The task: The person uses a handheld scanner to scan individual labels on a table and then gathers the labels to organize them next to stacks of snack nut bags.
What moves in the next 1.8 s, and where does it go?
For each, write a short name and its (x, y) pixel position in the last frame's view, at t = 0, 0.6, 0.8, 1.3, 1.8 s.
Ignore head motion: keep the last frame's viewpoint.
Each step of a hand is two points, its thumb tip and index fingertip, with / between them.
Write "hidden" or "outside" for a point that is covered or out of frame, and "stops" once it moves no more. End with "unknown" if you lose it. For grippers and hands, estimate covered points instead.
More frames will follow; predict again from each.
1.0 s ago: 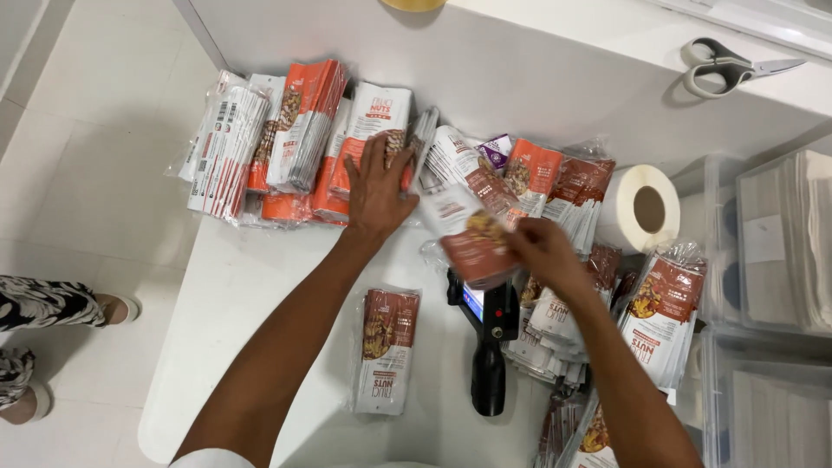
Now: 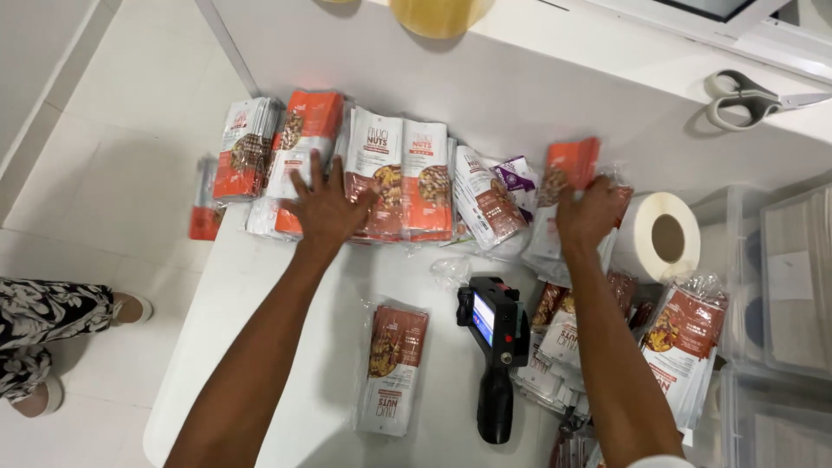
brown and white nut bag bundle: (376, 175) (376, 175) (382, 172) (379, 176) (447, 285)
orange and white nut bag bundle: (563, 198) (443, 181) stops
brown and white nut bag bundle: (489, 200) (489, 196) (490, 195) (550, 202) (533, 281)
left hand: (369, 194)/(337, 163) (367, 192)/(341, 160) (379, 196)/(347, 171) (356, 187)/(354, 187) (419, 301)/(419, 290)
right hand: (569, 191)/(587, 193) (474, 230)/(501, 181) (473, 237)/(513, 184) (538, 247)/(574, 228) (504, 318)/(530, 301)

